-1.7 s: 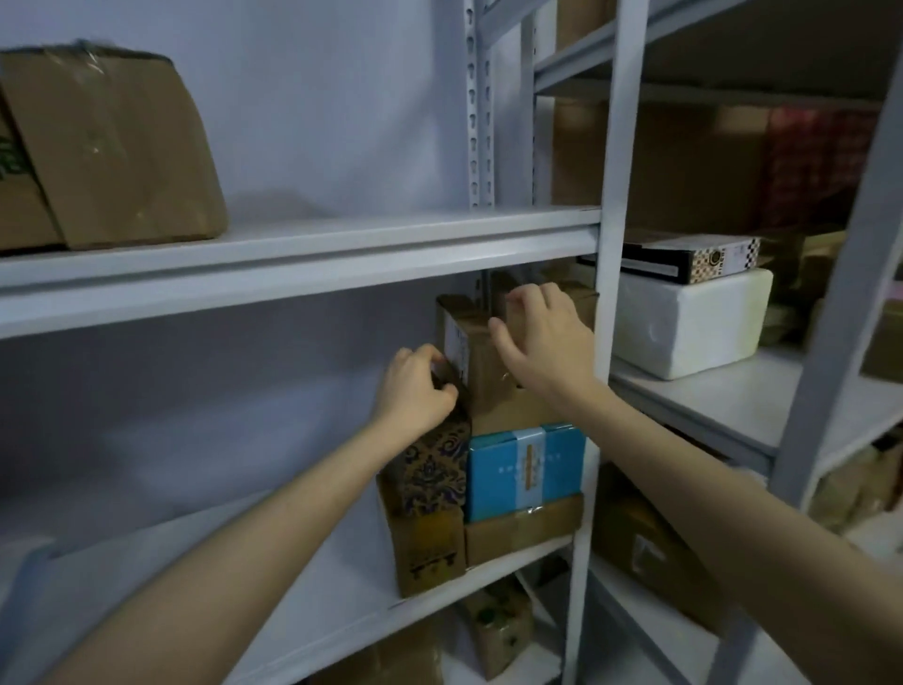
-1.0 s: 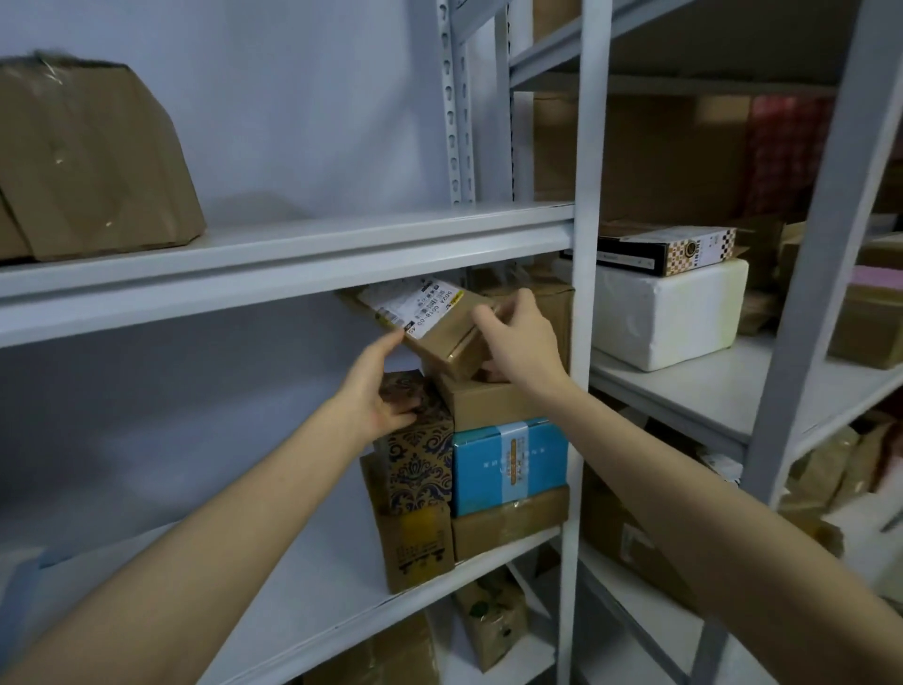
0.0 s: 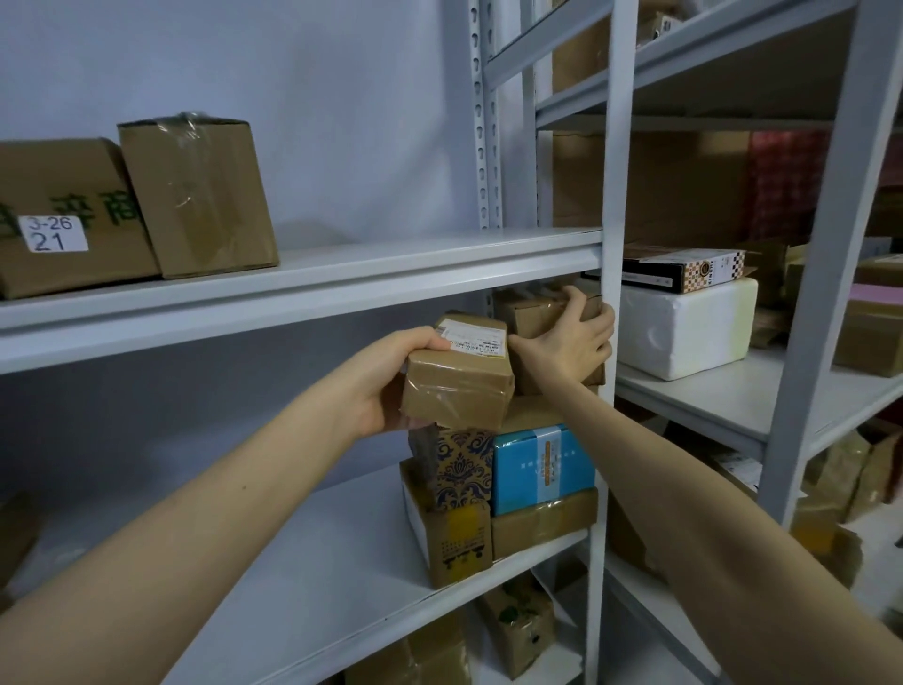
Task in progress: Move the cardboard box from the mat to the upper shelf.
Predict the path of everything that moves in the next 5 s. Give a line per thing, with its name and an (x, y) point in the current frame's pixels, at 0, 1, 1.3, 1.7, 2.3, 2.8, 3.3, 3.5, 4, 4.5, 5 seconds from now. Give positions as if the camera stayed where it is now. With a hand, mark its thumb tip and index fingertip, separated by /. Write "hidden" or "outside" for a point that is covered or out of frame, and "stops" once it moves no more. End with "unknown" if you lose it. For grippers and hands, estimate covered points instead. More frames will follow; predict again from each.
small narrow cardboard box with label: (460, 371) (318, 408) outside outside outside outside outside outside outside outside outside
taped brown cardboard box: (547, 332) (737, 340) (622, 145) outside outside (45, 19) (54, 34) (38, 40) (50, 33) (53, 40) (53, 40)
left hand: (453, 347)/(457, 357) (247, 342)/(258, 352) unknown
right hand: (508, 332)/(567, 290) (467, 312)/(560, 169) (383, 159)/outside outside outside outside outside outside outside/(123, 5) (214, 123)/(201, 92) (370, 229)/(377, 263)

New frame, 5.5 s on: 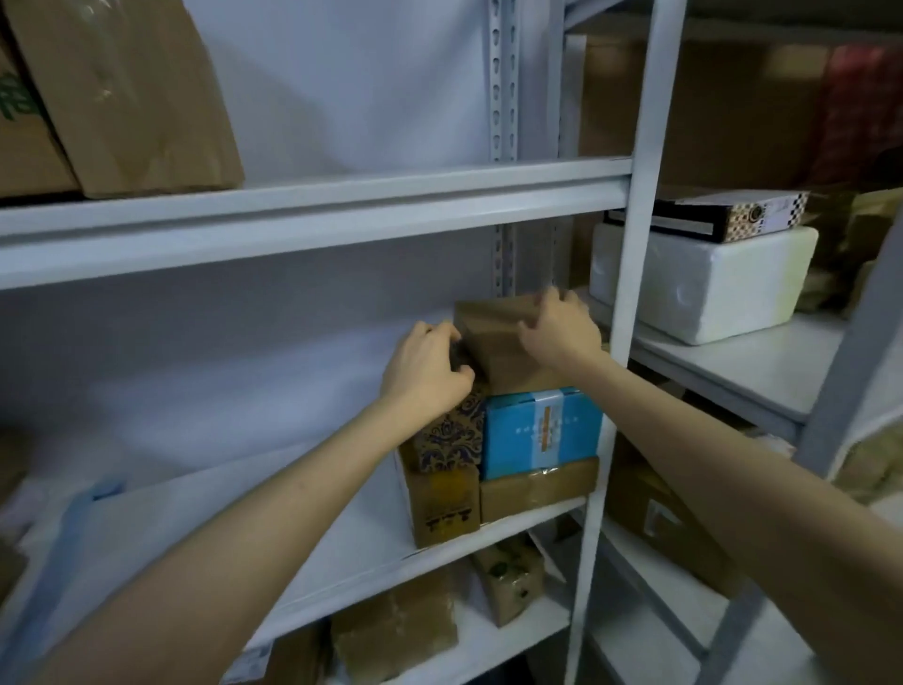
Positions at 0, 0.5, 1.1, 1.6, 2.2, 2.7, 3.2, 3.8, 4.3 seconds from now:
blue floral patterned box: (449, 431) (442, 401) (432, 397) (401, 340) (374, 265) (377, 19) (268, 101) (277, 122) (277, 122)
left hand: (465, 362)/(457, 332) (497, 386)/(444, 365) (444, 362)/(395, 365) (375, 277)/(383, 332) (272, 82)/(274, 147) outside (194, 107)/(169, 61) (251, 128)/(235, 78) (354, 274)/(357, 241)
right hand: (517, 323)/(539, 298) (517, 333)/(521, 316) (462, 385)/(446, 343) (398, 390)/(410, 279) (436, 187)/(407, 159) outside (263, 45)/(314, 52) (316, 133)/(328, 105) (378, 218)/(382, 246)

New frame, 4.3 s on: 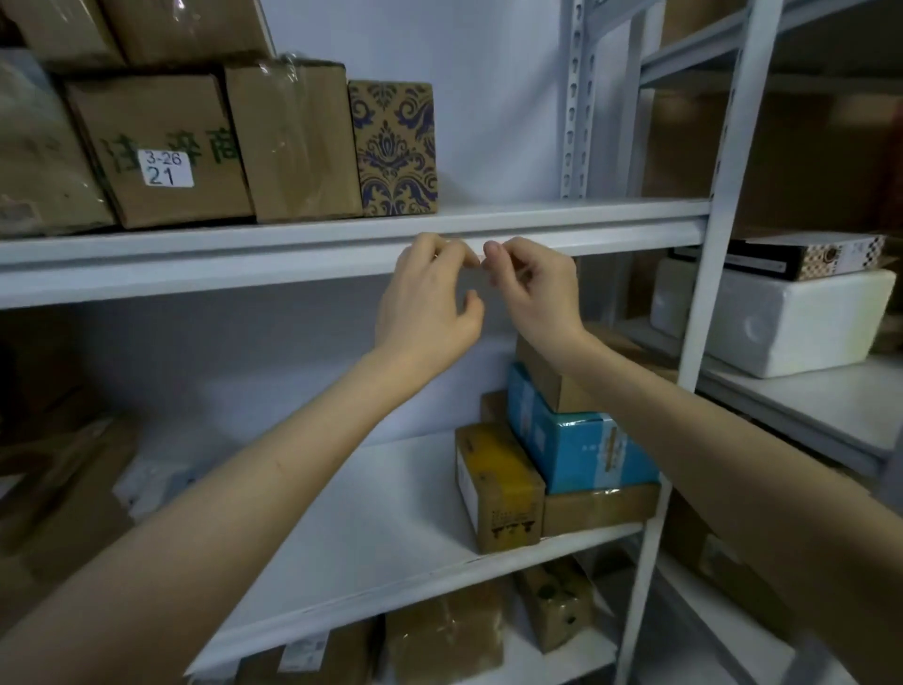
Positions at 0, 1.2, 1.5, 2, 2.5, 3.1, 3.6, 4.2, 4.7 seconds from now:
yellow-taped printed cardboard box: (498, 484) (455, 490) (445, 515) (462, 453) (553, 156) outside outside outside (340, 6)
left hand: (468, 292)/(471, 264) (445, 506)/(443, 437) (450, 536)/(461, 456) (461, 459)/(477, 392) (530, 106)/(506, 39) (271, 27)/outside (256, 39)/outside (334, 49)/outside (404, 92)/(401, 3)
right hand: (492, 246)/(487, 270) (458, 513)/(470, 449) (472, 519)/(454, 456) (523, 446)/(504, 342) (623, 161)/(595, 109) outside outside outside (458, 69)/(467, 38)

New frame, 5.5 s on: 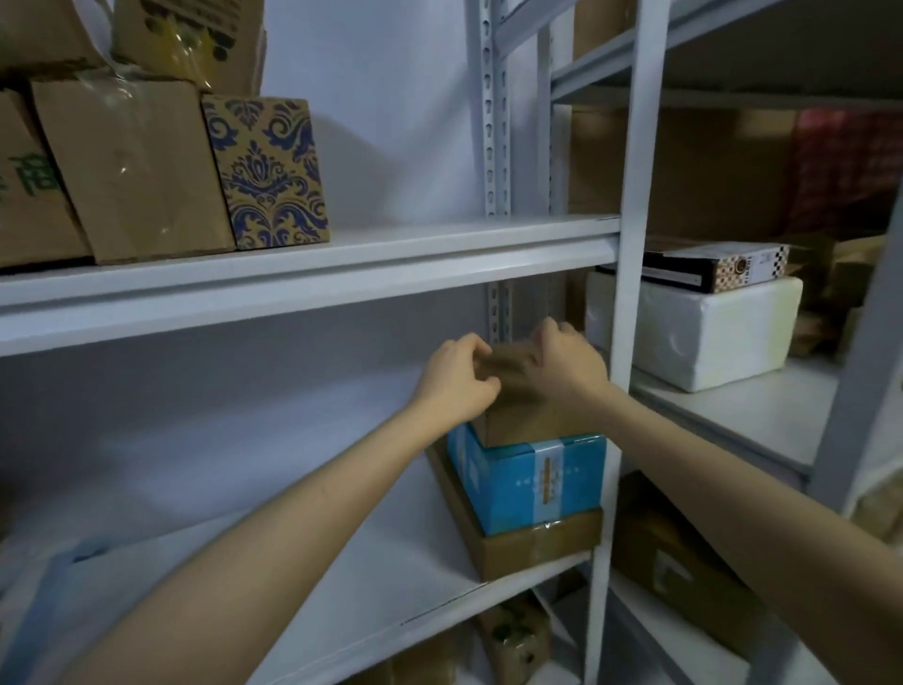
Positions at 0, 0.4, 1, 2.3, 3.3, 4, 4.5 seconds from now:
plain flat cardboard mailer box: (529, 400) (519, 392) (482, 399) (502, 222) (504, 202) (509, 194) (521, 195)
left hand: (496, 378)/(489, 353) (493, 388)/(464, 412) (458, 392)/(449, 408) (463, 257)/(414, 252) (522, 158)/(495, 160) (491, 201)/(489, 156) (508, 346)/(514, 335)
right hand: (523, 356)/(534, 336) (522, 385)/(559, 372) (501, 382)/(531, 372) (625, 224)/(603, 249) (561, 169)/(547, 159) (557, 191)/(546, 150) (555, 330)/(546, 319)

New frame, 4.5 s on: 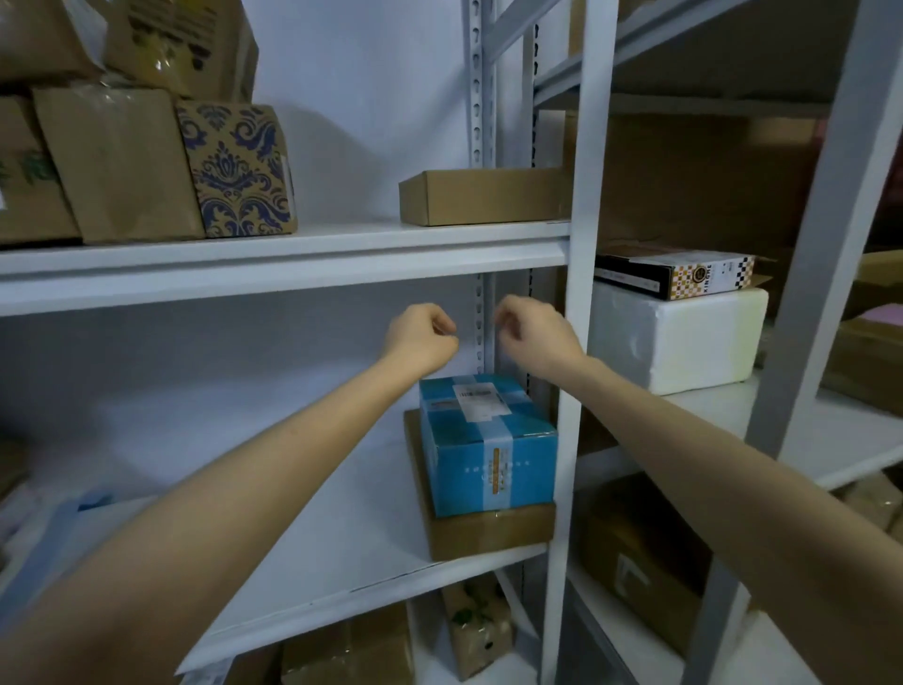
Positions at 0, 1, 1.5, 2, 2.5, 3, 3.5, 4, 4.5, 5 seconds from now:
bright blue taped box: (487, 442) (444, 451) (451, 414) (528, 330) (571, 123) outside (466, 101) (476, 111) stops
left hand: (450, 340)/(457, 331) (393, 431)/(397, 451) (355, 381)/(358, 397) (427, 268)/(413, 255) outside (358, 19)/outside (396, 88)/(373, 54) (406, 132)/(403, 67) (425, 137)/(414, 81) (446, 184)/(427, 119)
right hand: (502, 329)/(495, 318) (471, 455)/(489, 436) (479, 435)/(510, 372) (581, 363)/(621, 276) (657, 168)/(765, 7) (518, 67)/outside (491, 108)/outside (496, 105)/(533, 25) (488, 146)/(500, 78) (499, 196)/(493, 171)

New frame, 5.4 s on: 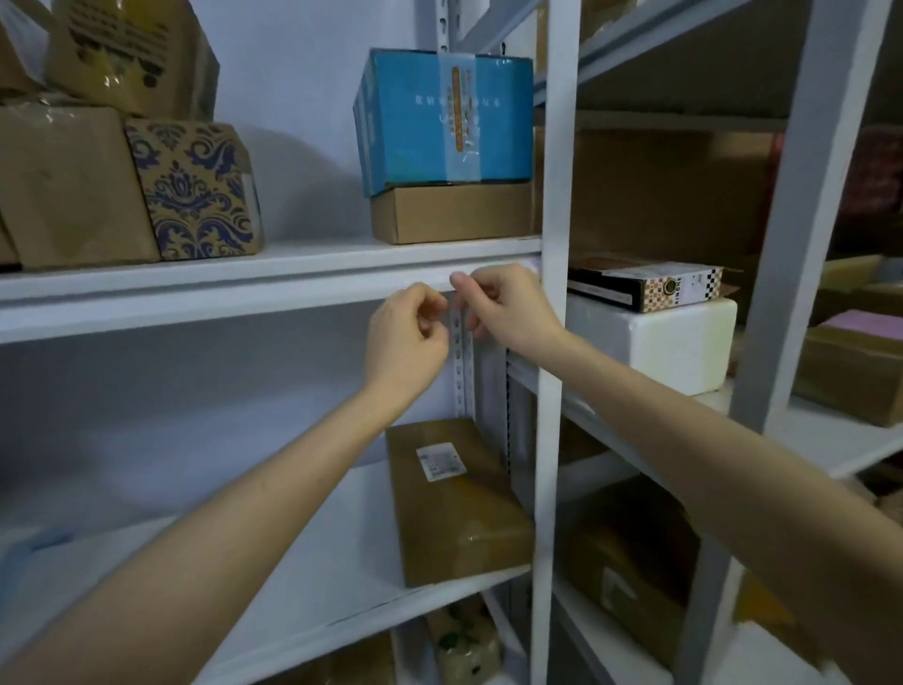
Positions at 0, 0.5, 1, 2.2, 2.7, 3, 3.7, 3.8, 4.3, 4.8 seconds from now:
long flat cardboard box with label: (456, 499) (451, 495) (438, 495) (480, 655) (531, 439) (548, 33) outside outside (226, 81) (252, 134)
left hand: (430, 323)/(447, 310) (401, 493)/(389, 478) (418, 503)/(401, 516) (363, 509)/(291, 503) (333, 285)/(192, 225) (337, 138)/(164, 126) (258, 11)/(333, 96) (268, 35)/(312, 103) (243, 154)/(239, 154) (269, 187)/(272, 155)
right hand: (453, 276)/(457, 307) (470, 488)/(485, 452) (462, 506)/(488, 506) (596, 547)/(595, 528) (743, 397)/(658, 367) (654, 190)/(607, 209) outside outside (241, 83)/(330, 30) (260, 132)/(361, 69)

